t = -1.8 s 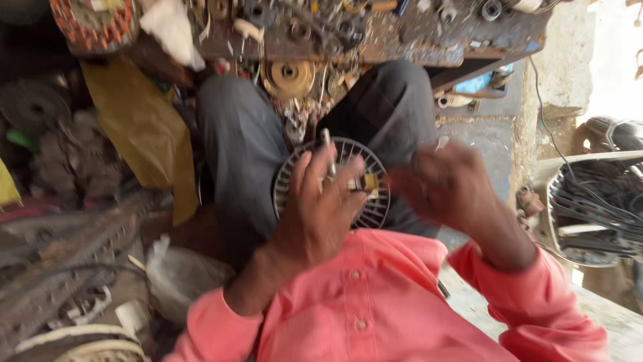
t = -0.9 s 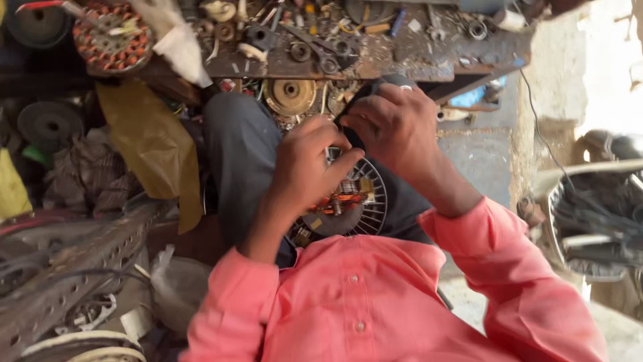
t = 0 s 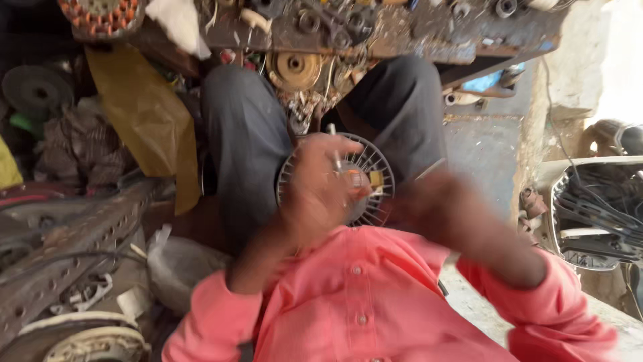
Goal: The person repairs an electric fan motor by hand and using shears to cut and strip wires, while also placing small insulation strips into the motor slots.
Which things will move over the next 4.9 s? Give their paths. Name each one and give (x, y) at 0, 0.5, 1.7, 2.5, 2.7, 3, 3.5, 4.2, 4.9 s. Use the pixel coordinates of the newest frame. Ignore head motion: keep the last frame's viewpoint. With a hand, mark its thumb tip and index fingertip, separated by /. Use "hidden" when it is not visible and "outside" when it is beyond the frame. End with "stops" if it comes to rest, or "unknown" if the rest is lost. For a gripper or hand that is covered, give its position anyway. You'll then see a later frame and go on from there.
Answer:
motor stator with shaft, copper coils and yellow insulation: (342, 181) (341, 186) (342, 185) (343, 179) (344, 184) (343, 174) (354, 179) (364, 180) (354, 170)
left hand: (356, 183)/(351, 159) (337, 163)/(337, 158) (335, 156)/(337, 151) (356, 196)/(364, 180) (366, 146)/(350, 137) (360, 199)/(365, 192) (351, 191)/(335, 151) (361, 166)/(361, 149) (349, 158)/(350, 147)
right hand: (386, 225)/(376, 220) (362, 224)/(372, 222) (367, 210)/(367, 206) (380, 157)/(381, 153) (368, 132)/(366, 127) (395, 203)/(393, 194) (397, 109)/(393, 117) (398, 145)/(371, 161) (400, 142)/(364, 145)

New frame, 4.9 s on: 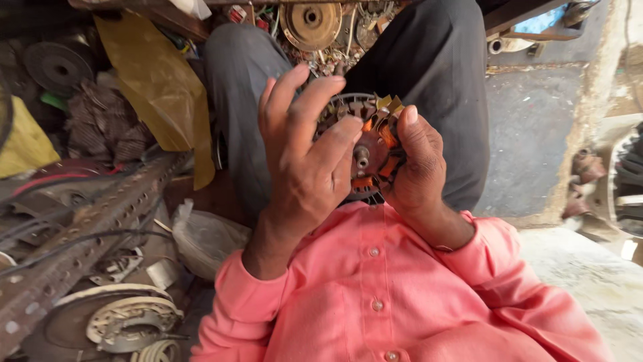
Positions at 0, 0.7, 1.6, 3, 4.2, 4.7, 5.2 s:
motor stator with shaft, copper coils and yellow insulation: (362, 147) (357, 158) (368, 164) (350, 163) (346, 165) (338, 168) (342, 155)
thin copper winding wire: hidden hidden (381, 157) hidden (366, 77) (385, 79) hidden
left hand: (355, 132)/(355, 119) (341, 174)/(320, 127) (366, 172)/(363, 162) (371, 128)/(364, 120) (374, 120)/(360, 113) (368, 168)/(367, 158) (365, 179)/(370, 170)
right hand: (417, 115)/(375, 119) (370, 172)/(370, 144) (392, 164)/(385, 157) (374, 130)/(377, 121) (385, 86)/(384, 87) (386, 113)/(379, 104) (422, 131)/(424, 129)

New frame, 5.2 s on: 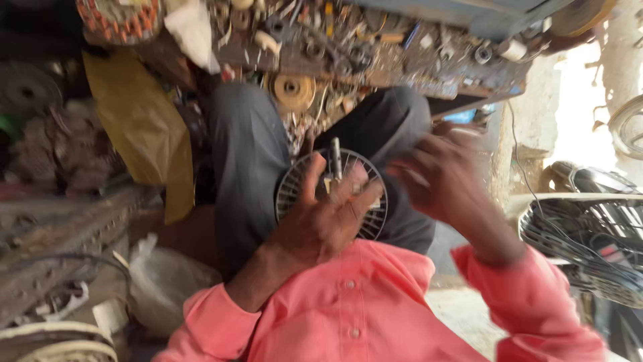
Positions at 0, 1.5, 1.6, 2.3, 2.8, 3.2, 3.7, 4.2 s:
motor stator with shaft, copper coils and yellow insulation: (338, 189) (346, 204) (345, 199) (347, 207) (349, 196) (340, 200) (340, 198) (348, 198)
left hand: (357, 210)/(362, 202) (359, 218)/(355, 209) (361, 214)/(360, 205) (362, 185)/(360, 183) (365, 211)/(366, 202) (344, 174)/(348, 170) (351, 171)/(346, 163) (362, 208)/(363, 199)
right hand: (399, 174)/(400, 172) (376, 170)/(384, 162) (366, 158)/(373, 153) (366, 149)/(368, 146) (377, 171)/(379, 167) (362, 236)/(367, 232) (367, 168)/(355, 159) (363, 160)/(366, 155)

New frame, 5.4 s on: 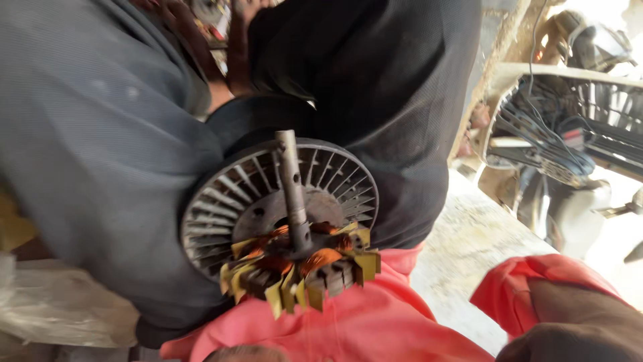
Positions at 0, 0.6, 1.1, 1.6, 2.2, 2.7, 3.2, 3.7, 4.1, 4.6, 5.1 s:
motor stator with shaft, copper coils and yellow insulation: (301, 265) (301, 265) (301, 265) (324, 292) (347, 291) (340, 269) (338, 273) (338, 278) (340, 282) (340, 284) (338, 277)
thin copper winding wire: hidden hidden hidden (369, 349) (402, 349) (405, 351) hidden hidden hidden (405, 347) (404, 331)

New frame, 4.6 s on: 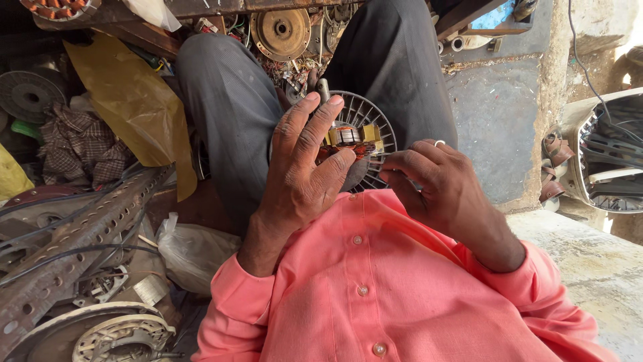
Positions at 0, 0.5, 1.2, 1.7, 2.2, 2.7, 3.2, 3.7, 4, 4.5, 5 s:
thin copper winding wire: (377, 161) (379, 157) hidden hidden (353, 93) (346, 92) (339, 92) (332, 114) (329, 127) (366, 140) (355, 121)
left hand: (351, 156)/(347, 152) (347, 155)/(350, 153) (343, 157)/(345, 155) (342, 152)/(344, 154) (348, 152)/(345, 146) (334, 92)/(332, 85) (324, 66)/(328, 55) (347, 89)/(332, 94) (324, 123)/(325, 117) (354, 159)/(352, 150) (350, 151)/(347, 145)
right hand: (387, 178)/(389, 169) (386, 172)/(391, 166) (446, 112)/(440, 117) (470, 135)/(469, 147) (367, 55)/(367, 56) (337, 59)/(337, 53) (360, 106)/(347, 91) (346, 84)/(342, 76) (334, 156)/(330, 145) (381, 136)/(385, 126) (363, 122)/(365, 113)

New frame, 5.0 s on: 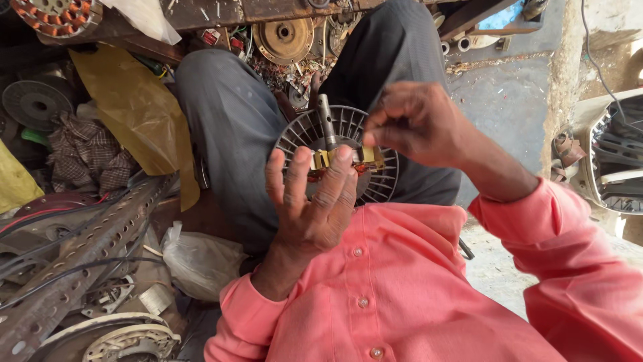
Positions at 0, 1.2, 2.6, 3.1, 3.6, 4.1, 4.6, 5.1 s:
motor stator with shaft, copper coils and yellow insulation: (335, 162) (341, 160) (355, 171) (355, 172) (350, 170) (345, 163) stops
left hand: (354, 174)/(351, 169) (341, 170)/(319, 115) (347, 179)/(346, 176) (371, 212)/(332, 144) (364, 212)/(329, 122) (310, 8)/outside outside outside
right hand: (368, 143)/(371, 133) (362, 140)/(363, 141) (370, 168)/(373, 168) (375, 158)/(375, 160) (382, 161)/(381, 165) (400, 156)/(398, 159) (411, 140)/(410, 141) (414, 150)/(412, 151)

